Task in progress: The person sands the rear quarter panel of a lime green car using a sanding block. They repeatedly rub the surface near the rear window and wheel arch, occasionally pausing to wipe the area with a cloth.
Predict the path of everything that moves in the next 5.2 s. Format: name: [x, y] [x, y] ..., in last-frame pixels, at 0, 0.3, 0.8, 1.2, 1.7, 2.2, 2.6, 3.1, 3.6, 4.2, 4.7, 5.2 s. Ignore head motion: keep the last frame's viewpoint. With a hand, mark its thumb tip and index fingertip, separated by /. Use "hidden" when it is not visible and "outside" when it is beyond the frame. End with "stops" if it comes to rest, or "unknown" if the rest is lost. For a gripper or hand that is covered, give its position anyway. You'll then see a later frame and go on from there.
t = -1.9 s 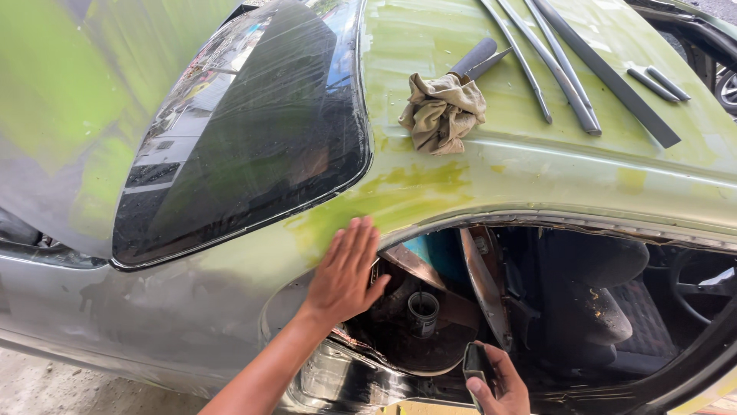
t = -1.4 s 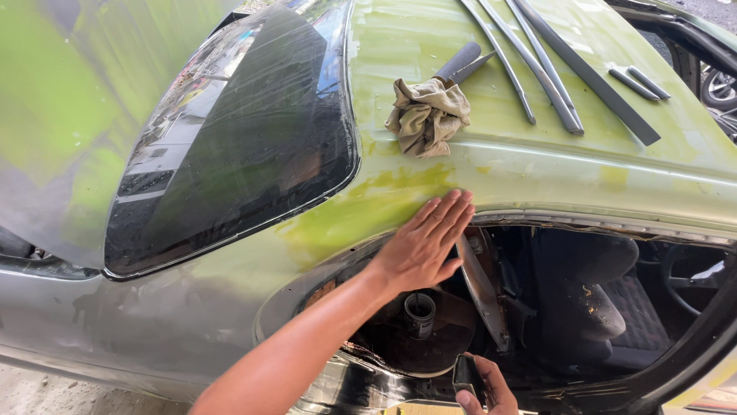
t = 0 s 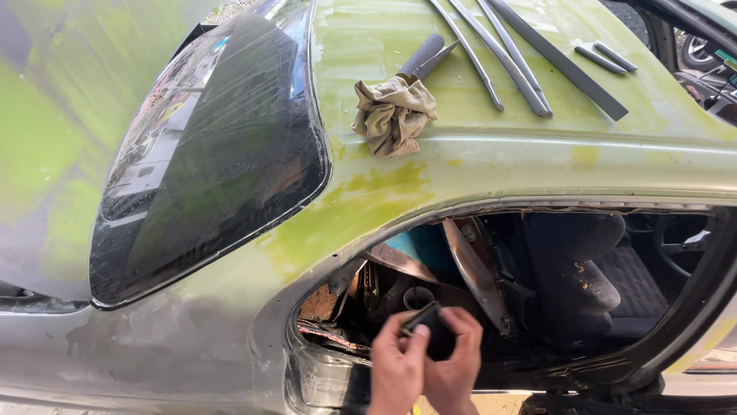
black sanding block with sandpaper: [431, 330] [397, 339] [386, 303] [353, 233] [370, 214] [400, 201] [399, 200] [379, 213] [387, 207] [334, 241] [307, 259] [347, 233]
left hand: [426, 330]/[423, 314] [388, 326]/[389, 318] [416, 306]/[356, 270] [366, 250]/[352, 209] [385, 231]/[378, 198] [408, 221]/[400, 190] [407, 216]/[401, 185] [396, 226]/[385, 194] [402, 224]/[393, 190] [349, 256]/[338, 225] [328, 269]/[314, 240] [363, 250]/[353, 220]
right hand: [410, 340]/[446, 313] [406, 355]/[411, 321] [395, 336]/[403, 315] [540, 210]/[547, 192] [539, 140]/[545, 125] [533, 144]/[536, 129] [535, 140]/[536, 126] [533, 143]/[534, 129] [529, 144]/[531, 130] stops

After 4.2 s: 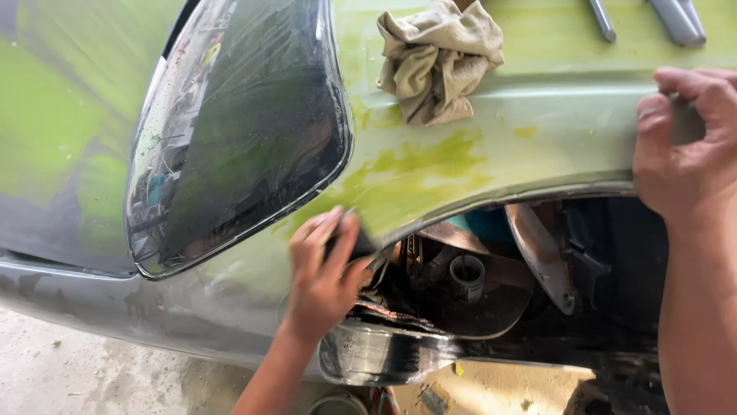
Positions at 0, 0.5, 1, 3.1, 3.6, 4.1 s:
black sanding block with sandpaper: [349, 240] [316, 262] [363, 233] [328, 259] [354, 238] [421, 198]
left hand: [369, 257]/[354, 220] [342, 273]/[325, 238] [385, 253]/[371, 216] [356, 274]/[341, 235] [377, 255]/[363, 219] [435, 221]/[427, 173]
right hand: [655, 100]/[660, 77] [647, 106]/[653, 84] [649, 105]/[653, 82] [671, 114]/[666, 91] [642, 112]/[649, 87] [652, 109]/[655, 81]

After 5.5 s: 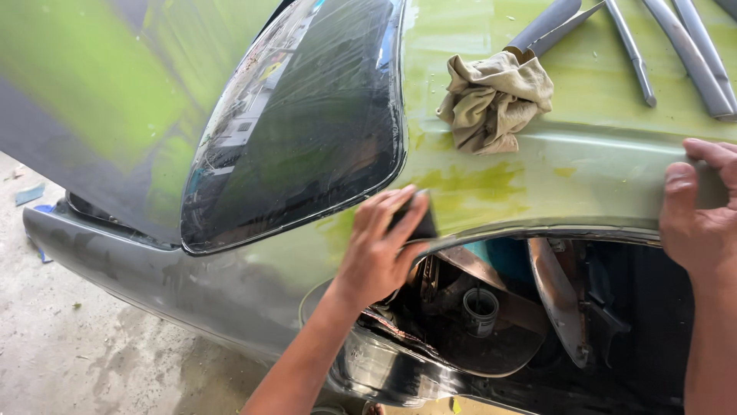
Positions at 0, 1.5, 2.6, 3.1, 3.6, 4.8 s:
black sanding block with sandpaper: [413, 217] [400, 233] [383, 222] [377, 245] [391, 228] [416, 206]
left hand: [423, 245]/[417, 201] [418, 254]/[408, 220] [395, 247]/[387, 214] [386, 258]/[384, 227] [404, 248]/[398, 214] [427, 230]/[421, 196]

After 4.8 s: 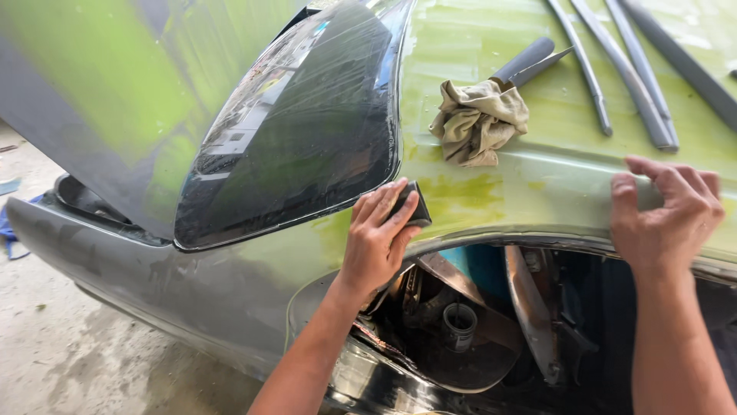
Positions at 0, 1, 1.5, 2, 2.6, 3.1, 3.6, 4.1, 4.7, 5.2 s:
black sanding block with sandpaper: [409, 206] [259, 361] [350, 336] [414, 331] [672, 128] [645, 129] [622, 132] [627, 133] [617, 137] [614, 140]
crumpled beige cloth: [479, 121] [316, 232] [469, 113] stops
left hand: [418, 228]/[414, 196] [252, 370]/[250, 347] [344, 342]/[330, 303] [424, 330]/[400, 316] [535, 284]/[535, 210] [452, 279]/[464, 224] [383, 291]/[381, 245] [501, 261]/[505, 186] [391, 278]/[381, 220] [453, 265]/[437, 198]
right hand: [622, 173]/[625, 155] [307, 233]/[316, 215] [416, 233]/[427, 187] [419, 354]/[437, 317] [623, 156]/[727, 97] [609, 152]/[692, 94] [591, 159]/[662, 97] [594, 161]/[665, 98] [588, 165]/[654, 100] [588, 167]/[642, 106]

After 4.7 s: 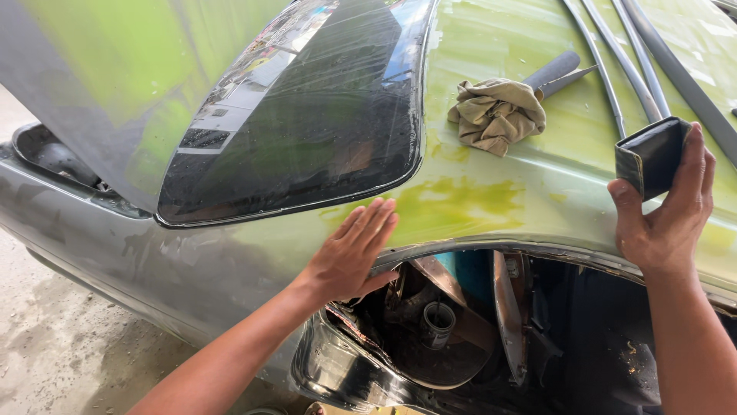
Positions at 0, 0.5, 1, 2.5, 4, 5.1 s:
black sanding block with sandpaper: [653, 158] [650, 160] [501, 219] [366, 228] [360, 228] [366, 239]
left hand: [401, 275]/[397, 215] [470, 268]/[462, 199] [355, 272]/[334, 226] [324, 214]/[315, 206] [316, 211]/[315, 204] [312, 212]/[312, 204]
right hand: [617, 182]/[697, 127] [619, 184]/[685, 130] [507, 243]/[506, 189] [349, 249]/[359, 220] [343, 249]/[356, 221] [345, 251]/[355, 226]

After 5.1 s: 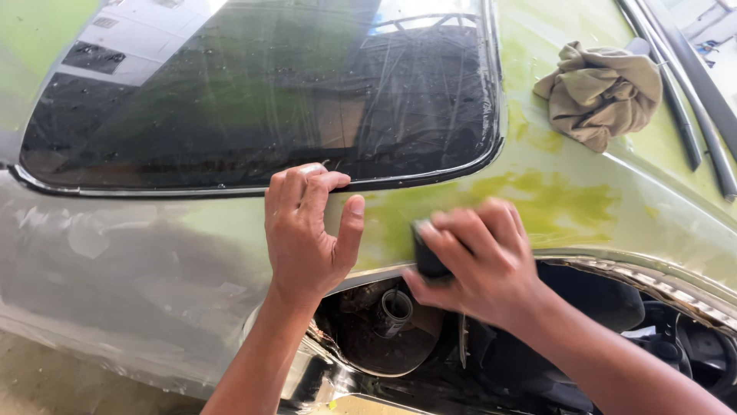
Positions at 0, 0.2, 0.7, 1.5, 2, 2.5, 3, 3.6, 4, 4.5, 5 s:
black sanding block with sandpaper: [435, 249] [431, 222] [452, 240] [429, 211] [417, 203] [411, 206] [408, 212] [422, 206] [447, 214] [443, 209] [429, 205]
left hand: [353, 201]/[344, 186] [357, 201]/[346, 184] [360, 192]/[346, 180] [358, 189]/[345, 178] stops
right hand: [396, 264]/[419, 228] [402, 247]/[426, 213] [418, 259]/[437, 219] [394, 228]/[415, 194] [385, 222]/[408, 190] [380, 227]/[401, 192] [372, 230]/[395, 196] [392, 229]/[412, 194] [409, 234]/[430, 198] [412, 230]/[432, 194] [398, 225]/[419, 192]

